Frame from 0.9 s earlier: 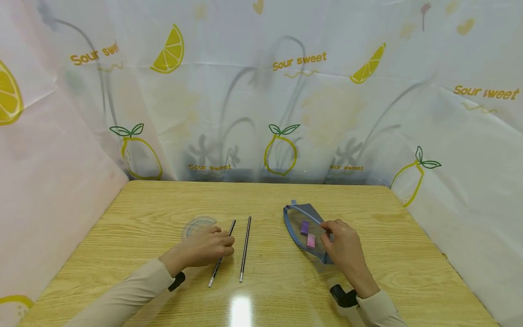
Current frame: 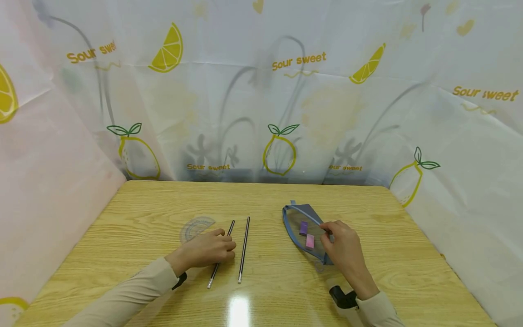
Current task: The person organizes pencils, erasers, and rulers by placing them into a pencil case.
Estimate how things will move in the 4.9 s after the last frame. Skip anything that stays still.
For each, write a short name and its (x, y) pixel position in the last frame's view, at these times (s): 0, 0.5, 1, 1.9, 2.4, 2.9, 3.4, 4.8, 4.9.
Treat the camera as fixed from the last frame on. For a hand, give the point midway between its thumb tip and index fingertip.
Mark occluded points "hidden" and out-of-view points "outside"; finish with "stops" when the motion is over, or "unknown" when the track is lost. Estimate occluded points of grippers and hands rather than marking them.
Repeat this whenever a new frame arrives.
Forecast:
black striped pencil: (221, 254) (222, 254) (223, 255) (221, 251) (220, 248) (222, 246) (231, 244) (265, 233) (267, 233)
left hand: (220, 255) (220, 257) (220, 259) (221, 256) (221, 251) (222, 248) (231, 246) (262, 234) (263, 234)

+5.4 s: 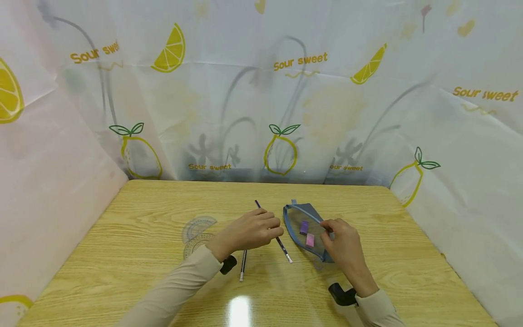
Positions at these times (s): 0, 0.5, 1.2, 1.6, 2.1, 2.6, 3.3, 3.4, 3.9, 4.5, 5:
black striped pencil: (274, 232) (283, 233) (296, 242) (299, 240) (302, 237) (304, 236) (303, 236) (303, 236) (302, 234) (303, 231) hidden
left hand: (271, 232) (279, 233) (295, 242) (298, 242) (303, 239) (307, 237) (307, 237) (306, 238) (308, 242) (312, 239) (314, 241)

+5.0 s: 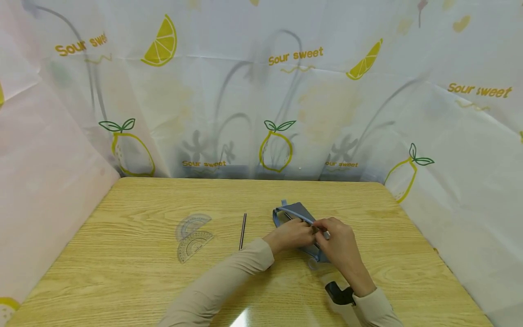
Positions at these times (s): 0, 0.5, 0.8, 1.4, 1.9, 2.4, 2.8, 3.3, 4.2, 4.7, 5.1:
left hand: (310, 238) (309, 238) (308, 237) (305, 241) (297, 242) (287, 241) (278, 239) (271, 232) (251, 239) (245, 241) (240, 245)

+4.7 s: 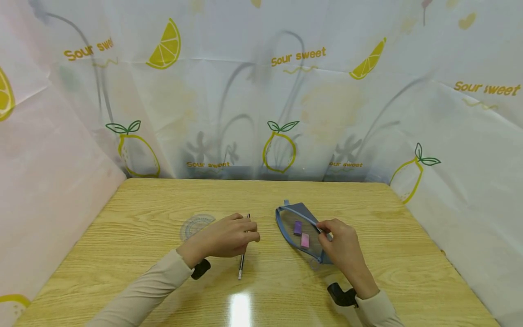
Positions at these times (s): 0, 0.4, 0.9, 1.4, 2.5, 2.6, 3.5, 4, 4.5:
left hand: (248, 242) (243, 246) (240, 249) (240, 247) (244, 247) (244, 247) (244, 247) (244, 246) (245, 242)

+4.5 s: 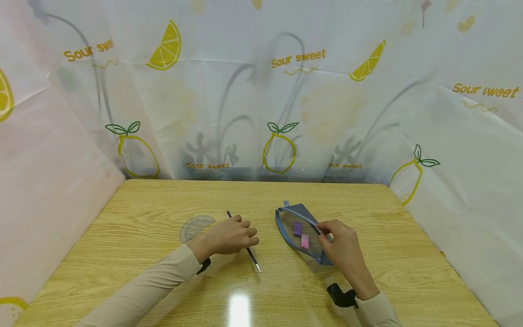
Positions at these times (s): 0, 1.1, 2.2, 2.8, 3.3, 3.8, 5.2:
black striped pencil: (244, 242) (256, 236) (274, 236) (284, 234) (291, 233) (297, 235) (304, 238)
left hand: (245, 243) (255, 237) (272, 236) (281, 236) (289, 235) (300, 239) (308, 244)

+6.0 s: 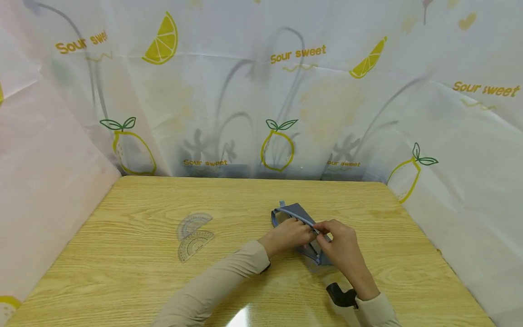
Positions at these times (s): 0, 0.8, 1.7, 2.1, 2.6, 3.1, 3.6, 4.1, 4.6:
left hand: (308, 241) (307, 240) (301, 238) (299, 237) (289, 236) (284, 233) (277, 233) (269, 232) (262, 228)

